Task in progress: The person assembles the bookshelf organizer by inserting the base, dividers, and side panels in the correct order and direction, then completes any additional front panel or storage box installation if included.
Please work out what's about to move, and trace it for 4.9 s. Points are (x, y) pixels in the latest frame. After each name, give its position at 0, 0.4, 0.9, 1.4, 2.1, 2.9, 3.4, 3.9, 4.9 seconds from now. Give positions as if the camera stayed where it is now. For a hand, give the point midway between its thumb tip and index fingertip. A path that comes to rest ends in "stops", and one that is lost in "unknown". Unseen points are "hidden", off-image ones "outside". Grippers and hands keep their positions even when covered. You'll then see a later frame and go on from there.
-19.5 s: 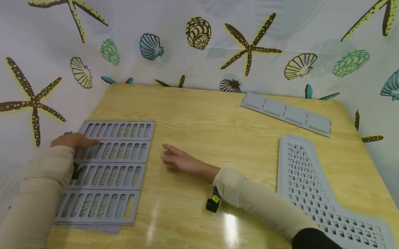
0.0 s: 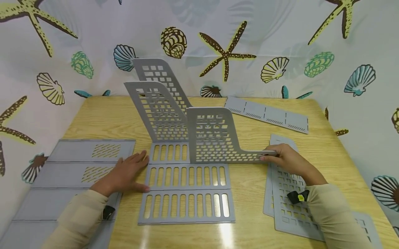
gray L-shaped perforated divider: (215, 142) (213, 141) (193, 143) (165, 142) (163, 142) (164, 139) stops
gray L-shaped perforated divider: (297, 190) (297, 190) (297, 190) (297, 190) (297, 190) (297, 190) (302, 195) (306, 199) (272, 153)
right hand: (260, 159) (258, 159) (241, 159) (221, 157) (215, 155) (232, 136) unknown

